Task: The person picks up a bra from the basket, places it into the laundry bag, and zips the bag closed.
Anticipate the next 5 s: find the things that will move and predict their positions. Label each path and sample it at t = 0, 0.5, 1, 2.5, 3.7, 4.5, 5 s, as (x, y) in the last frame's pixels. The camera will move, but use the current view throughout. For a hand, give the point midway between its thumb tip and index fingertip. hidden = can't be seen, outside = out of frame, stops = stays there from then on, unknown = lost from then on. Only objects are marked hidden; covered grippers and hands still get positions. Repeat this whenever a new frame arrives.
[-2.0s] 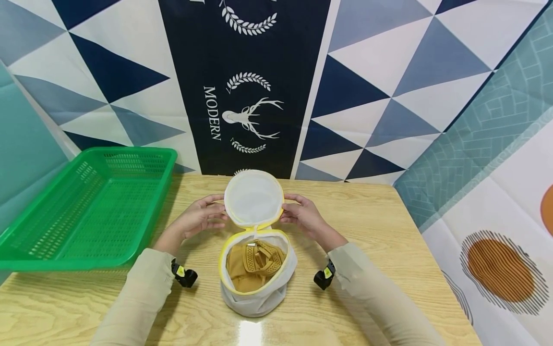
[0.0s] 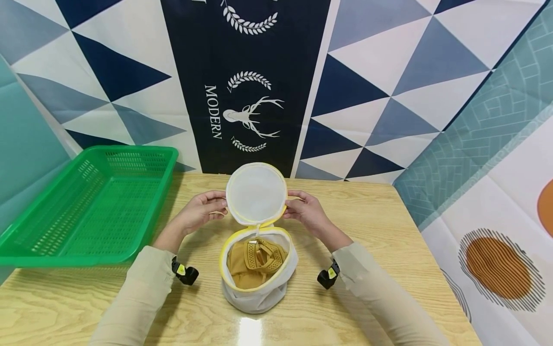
white mesh laundry bag with yellow trim: (257, 252) (258, 252) (258, 252) (258, 252) (259, 256) (259, 259) (260, 264)
left hand: (237, 199) (236, 200) (237, 201) (235, 205) (234, 213) (233, 217) (232, 221)
right hand: (294, 198) (295, 198) (296, 198) (298, 200) (300, 207) (300, 214) (302, 221)

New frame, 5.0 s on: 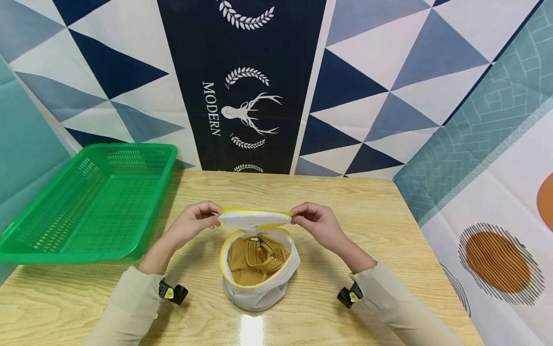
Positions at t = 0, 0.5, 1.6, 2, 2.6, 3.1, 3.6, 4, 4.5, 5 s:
left hand: (230, 217) (230, 222) (231, 232) (232, 234) (240, 232) (243, 228) (244, 235) stops
right hand: (300, 217) (300, 225) (302, 244) (298, 231) (287, 230) (288, 230) (289, 229) (287, 227) (284, 225) (283, 225)

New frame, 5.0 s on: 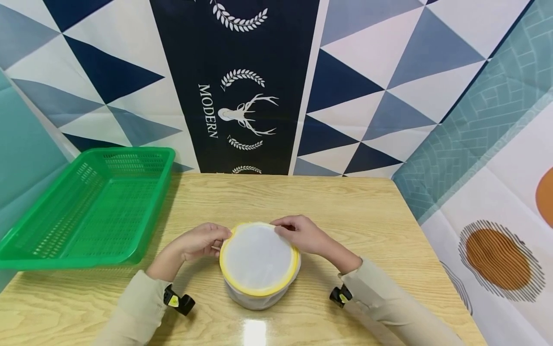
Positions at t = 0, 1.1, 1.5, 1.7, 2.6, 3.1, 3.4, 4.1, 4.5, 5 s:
left hand: (241, 240) (246, 233) (247, 228) (260, 219) stops
right hand: (281, 226) (269, 226) (268, 229) (266, 229) (270, 229) (272, 225) (274, 223) (273, 222) stops

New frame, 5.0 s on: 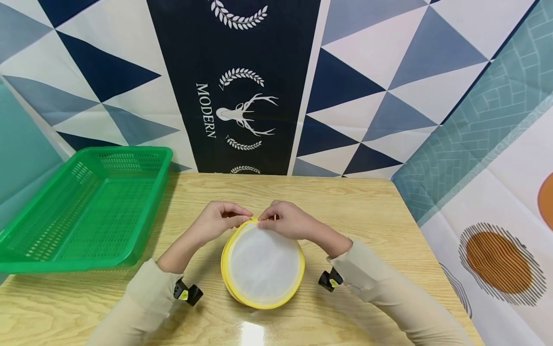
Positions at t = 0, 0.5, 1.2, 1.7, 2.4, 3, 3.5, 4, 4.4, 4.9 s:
left hand: (259, 217) (254, 219) (254, 219) (253, 219) (254, 215) (253, 215) (250, 216) (246, 217) (250, 213) (252, 216)
right hand: (268, 225) (271, 225) (261, 225) (264, 223) (265, 219) (263, 217) (263, 216) (263, 216) (257, 218) (258, 220)

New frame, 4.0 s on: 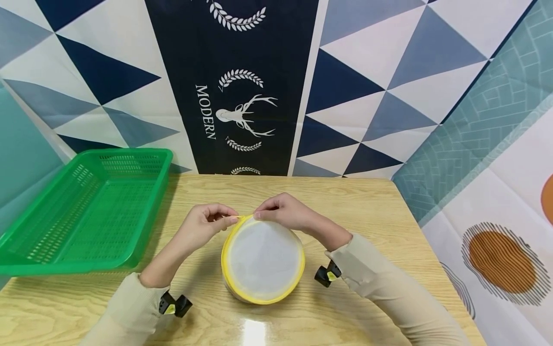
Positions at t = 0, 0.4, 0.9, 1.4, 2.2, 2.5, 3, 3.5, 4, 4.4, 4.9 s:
right hand: (263, 217) (257, 219) (257, 220) (260, 221) (262, 219) (257, 218) (259, 221) (261, 219) (253, 218) (253, 222) (257, 221)

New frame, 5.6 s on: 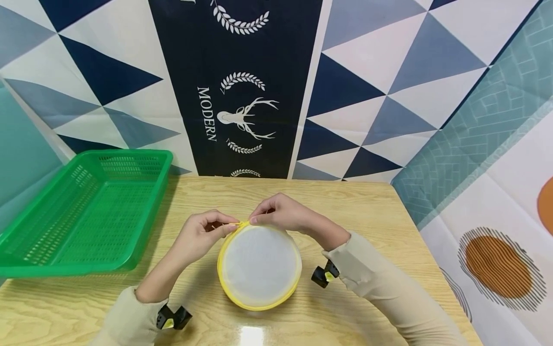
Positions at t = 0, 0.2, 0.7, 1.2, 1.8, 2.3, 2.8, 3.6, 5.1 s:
white mesh laundry bag with yellow trim: (259, 265) (260, 265) (260, 264) (256, 260) (258, 259) (263, 258) (262, 257) (265, 253) (266, 251)
left hand: (246, 224) (246, 225) (244, 224) (249, 215) (257, 214) (251, 217) (253, 214) stops
right hand: (260, 222) (259, 222) (259, 221) (258, 217) (267, 217) (275, 218) (266, 213) (262, 210) (260, 210)

